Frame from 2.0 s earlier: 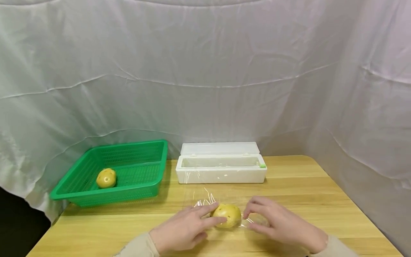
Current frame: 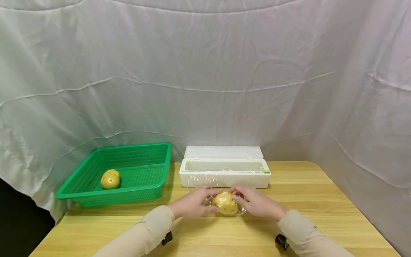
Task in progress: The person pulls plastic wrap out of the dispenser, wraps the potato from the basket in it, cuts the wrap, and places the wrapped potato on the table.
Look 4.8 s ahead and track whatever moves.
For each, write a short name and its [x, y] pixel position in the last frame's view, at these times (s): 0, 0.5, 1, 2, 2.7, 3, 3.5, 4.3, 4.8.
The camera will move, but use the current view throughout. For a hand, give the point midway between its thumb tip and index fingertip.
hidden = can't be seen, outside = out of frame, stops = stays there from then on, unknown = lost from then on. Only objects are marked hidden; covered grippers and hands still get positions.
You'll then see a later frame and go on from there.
yellow potato: [225, 203] [225, 199] [223, 196] [223, 193] [223, 193] [223, 193] [224, 193] [229, 195] [231, 194]
clear plastic wrap: [225, 197] [225, 195] [222, 193] [218, 192] [219, 193] [219, 193] [224, 191] [239, 193] [242, 194]
left hand: [223, 199] [219, 195] [218, 192] [197, 189] [195, 192] [201, 187] [220, 193] [230, 197] [235, 196]
right hand: [231, 196] [231, 187] [225, 192] [226, 191] [227, 191] [227, 191] [228, 192] [264, 182] [261, 187]

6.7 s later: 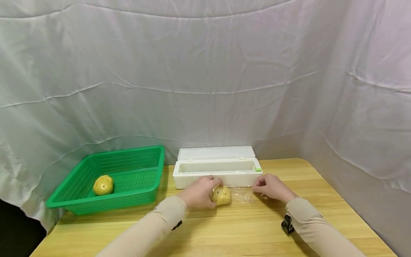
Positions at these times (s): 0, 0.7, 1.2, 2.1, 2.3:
left hand: [220, 196] [219, 197] [221, 194] [227, 195] [231, 185]
right hand: [255, 191] [256, 191] [258, 192] [260, 181] [259, 172]

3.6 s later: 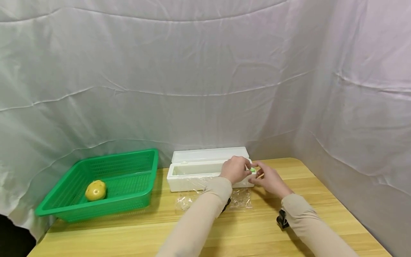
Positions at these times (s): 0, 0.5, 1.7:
green slide cutter: [253, 171] [253, 170] [244, 171]
left hand: [252, 170] [252, 170] [241, 172]

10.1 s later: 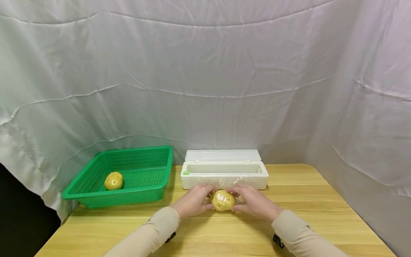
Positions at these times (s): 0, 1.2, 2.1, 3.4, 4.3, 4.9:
yellow potato: [223, 201] [224, 209] [224, 210] [222, 207] [224, 211] [224, 212]
clear plastic wrap: [223, 197] [224, 209] [224, 211] [222, 208] [227, 217] [224, 219]
left hand: [218, 200] [221, 209] [217, 207] [219, 208] [222, 204] [219, 213]
right hand: [230, 201] [231, 205] [232, 203] [228, 204] [233, 220] [231, 223]

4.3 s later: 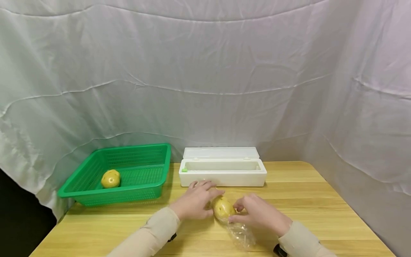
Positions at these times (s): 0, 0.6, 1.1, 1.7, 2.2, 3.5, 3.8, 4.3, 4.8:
clear plastic wrap: [225, 214] [223, 216] [224, 217] [223, 216] [224, 217] [223, 207] stops
left hand: [221, 201] [218, 211] [218, 212] [216, 255] [218, 255] [225, 228] [222, 222] [220, 210] [219, 204]
right hand: [232, 217] [230, 221] [231, 223] [235, 254] [237, 251] [232, 222] [232, 222] [231, 211] [230, 203]

